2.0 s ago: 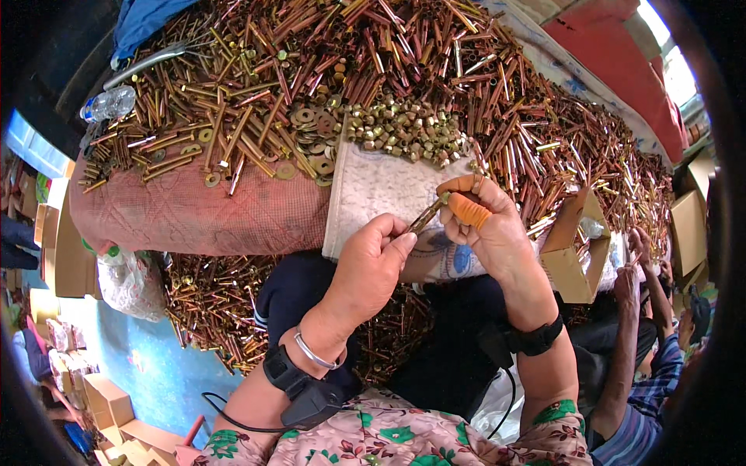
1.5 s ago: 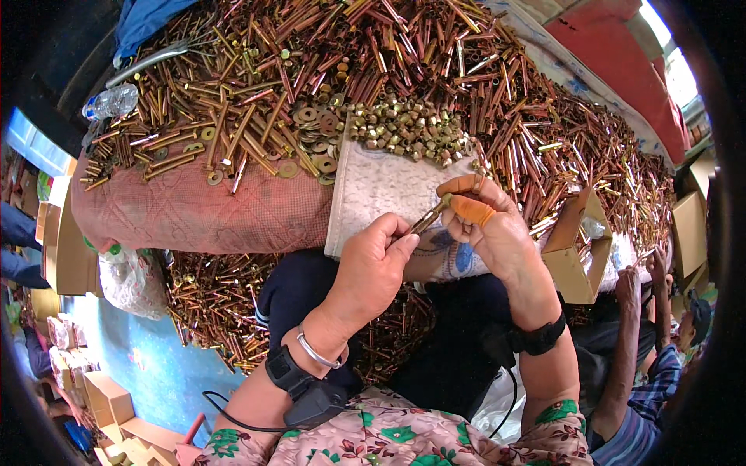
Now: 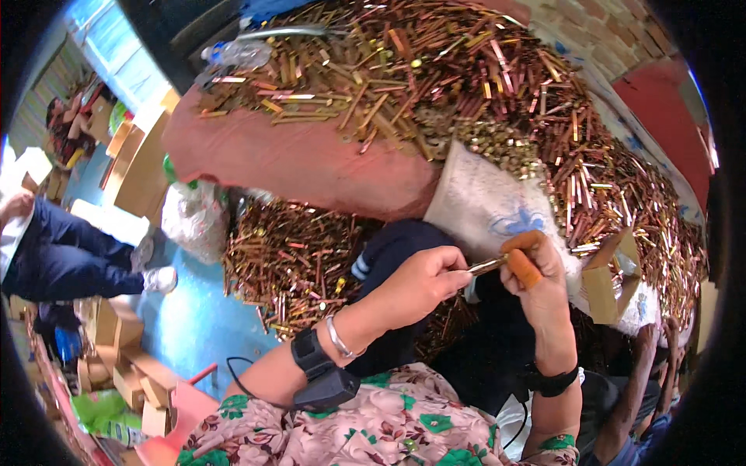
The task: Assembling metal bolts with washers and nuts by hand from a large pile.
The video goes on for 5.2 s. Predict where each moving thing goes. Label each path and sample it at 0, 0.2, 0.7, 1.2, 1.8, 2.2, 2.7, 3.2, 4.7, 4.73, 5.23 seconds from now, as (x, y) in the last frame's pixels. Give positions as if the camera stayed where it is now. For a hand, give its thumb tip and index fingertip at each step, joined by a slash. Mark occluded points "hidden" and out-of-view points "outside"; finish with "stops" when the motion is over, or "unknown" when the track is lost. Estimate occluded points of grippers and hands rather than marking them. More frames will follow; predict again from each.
brass bolt with sleeve: (481, 267) (473, 287) (447, 302) (432, 302) (429, 307) (427, 307) (427, 307) (425, 309) (435, 314) stops
left hand: (473, 277)/(468, 281) (459, 295)/(454, 301) (434, 313)/(428, 314) (420, 309)/(414, 318) (414, 315)/(410, 320) (414, 316)/(405, 315) (413, 317)/(404, 315) (414, 317)/(403, 318) (425, 316)/(419, 331) (425, 316)/(419, 330) (426, 315)/(417, 324)
right hand: (512, 252)/(509, 251) (501, 275)/(499, 269) (476, 284)/(477, 284) (454, 293)/(453, 288) (454, 299)/(453, 289) (451, 294)/(454, 296) (454, 293)/(455, 296) (452, 293)/(452, 295) (459, 302)/(459, 295) (459, 302)/(459, 295) (457, 294)/(459, 296)

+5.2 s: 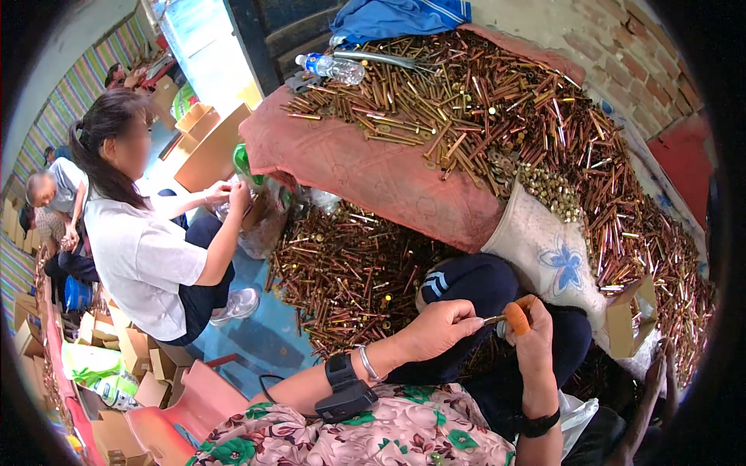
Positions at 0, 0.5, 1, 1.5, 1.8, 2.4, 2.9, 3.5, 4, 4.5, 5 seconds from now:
right hand: (508, 308)/(509, 310) (509, 308)/(505, 305) (513, 313)/(507, 306) (510, 316)/(506, 310) (506, 314)/(505, 313) (507, 315)/(502, 317) (508, 315)/(503, 318) (503, 327)/(503, 321) stops

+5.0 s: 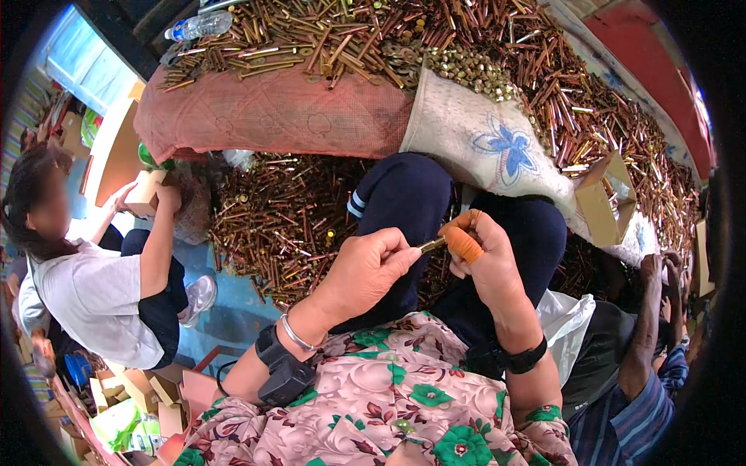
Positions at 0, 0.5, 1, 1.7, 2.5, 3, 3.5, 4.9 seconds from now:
brass bolt with sleeve: (429, 246) (426, 248) (462, 220) (469, 189) (467, 190) (466, 211) (466, 228) (464, 239)
small brass cone nut: hidden hidden hidden hidden hidden (482, 199) (483, 218) (480, 233)
left hand: (415, 253)/(401, 266) (417, 257)/(406, 266) (450, 222)/(443, 245) (460, 193)/(469, 209) (454, 199)/(461, 209) (454, 216)/(453, 231) (451, 235)/(447, 249) (455, 242)/(449, 254)
right hand: (448, 232)/(446, 232) (445, 235)/(446, 234) (542, 208)/(548, 194) (525, 126)/(527, 121) (520, 129)/(522, 121) (492, 200)/(488, 191) (485, 224)/(480, 210) (483, 223)/(482, 226)

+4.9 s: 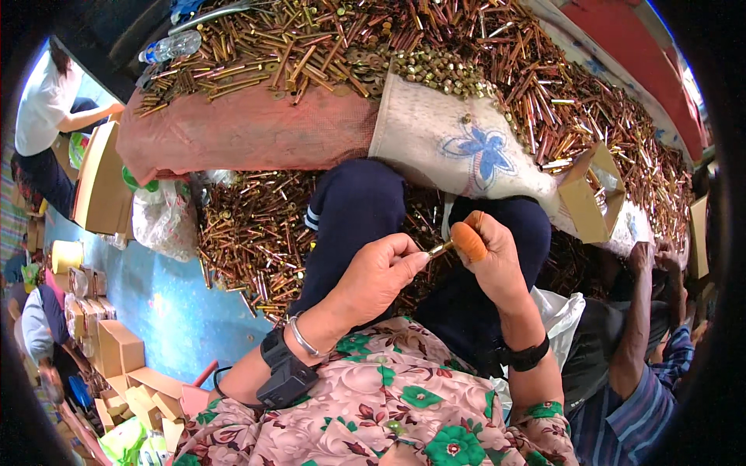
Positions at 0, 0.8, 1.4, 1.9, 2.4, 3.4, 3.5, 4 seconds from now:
brass bolt with sleeve: (435, 252) (420, 239) hidden hidden hidden hidden hidden hidden
small brass cone nut: (451, 243) (434, 234) hidden hidden hidden hidden hidden hidden
long brass bolt: hidden hidden hidden (303, 72) (448, 85) (461, 104) (460, 104) (464, 114)
copper-colored metal sleeve: hidden hidden hidden hidden (520, 111) (497, 90) stops
left hand: (425, 256)/(420, 268) (402, 245)/(396, 255) (278, 125)/(271, 118) (296, 85)/(290, 84) (438, 109)/(442, 104) (449, 115)/(454, 117) (449, 115)/(454, 118) (450, 122)/(455, 124)
right hand: (453, 234)/(454, 236) (435, 214)/(438, 220) (451, 165)/(453, 165) (508, 126)/(510, 124) (519, 121)/(525, 111) (517, 85)/(503, 81) (517, 85)/(504, 82) (510, 84)/(506, 84)

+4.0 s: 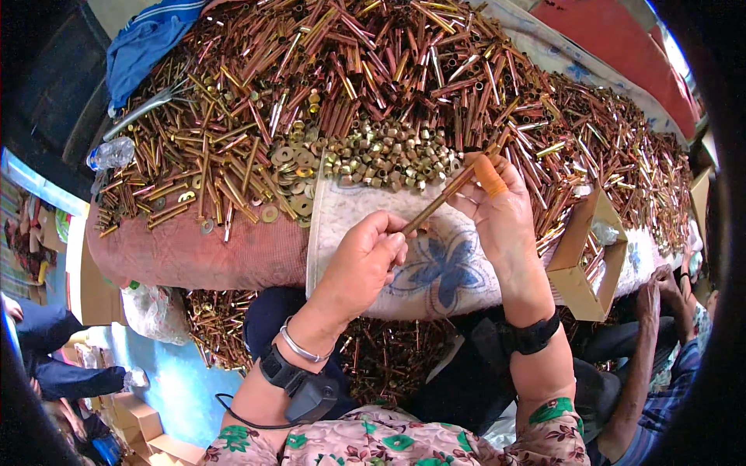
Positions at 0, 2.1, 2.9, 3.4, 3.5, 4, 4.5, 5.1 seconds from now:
long brass bolt: (421, 217) (412, 203) (413, 202) (431, 217) (433, 218) (435, 218) (421, 218) (400, 198)
copper-colored metal sleeve: (464, 178) (473, 161) hidden hidden hidden hidden hidden hidden
copper-colored metal sleeve: hidden hidden (407, 237) (469, 187) (470, 187) (474, 188) (437, 206) (405, 191)
left hand: (402, 235)/(411, 232) (399, 223)/(409, 223) (398, 217)/(406, 217) (417, 227)/(415, 231) (418, 226)/(416, 232) (419, 230)/(417, 233) (412, 218)/(414, 222) (393, 206)/(401, 213)
right hand: (483, 159)/(477, 157) (467, 166)/(473, 159) (418, 239)/(417, 224) (495, 166)/(486, 153) (496, 166)/(488, 154) (501, 168)/(490, 156) (455, 185)/(445, 175) (427, 234)/(432, 222)

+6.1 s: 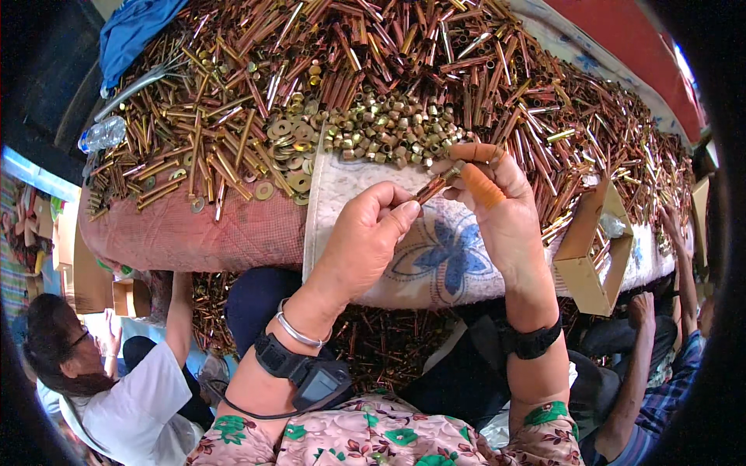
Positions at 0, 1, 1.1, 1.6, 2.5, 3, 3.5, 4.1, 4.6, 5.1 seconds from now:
small brass cone nut: (456, 171) (453, 181) (453, 182) (465, 159) (464, 174) (466, 178) (468, 178) (463, 176) (454, 192) (203, 270)
long brass bolt: (425, 195) (426, 199) (426, 200) (432, 184) (425, 201) (431, 201) (435, 197) (431, 196) (423, 208) (194, 286)
copper-colored metal sleeve: (431, 190) (433, 194) (433, 195) (438, 180) (431, 199) (437, 198) (441, 195) (437, 193) (430, 204) (197, 280)
left hand: (417, 206)/(415, 208) (415, 212)/(415, 216) (415, 213)/(415, 217) (419, 198)/(415, 200) (420, 215)/(412, 212) (420, 212)/(414, 210) (422, 213)/(414, 212) (417, 211)/(416, 214) (410, 220)/(405, 220) (191, 299)/(193, 299)
right hand: (469, 167)/(458, 152) (466, 172)/(458, 161) (465, 173)/(456, 163) (477, 162)/(467, 143) (474, 162)/(458, 146) (475, 179)/(461, 158) (475, 176)/(467, 154) (469, 179)/(459, 161) (456, 181)/(452, 176) (430, 188)/(429, 184)

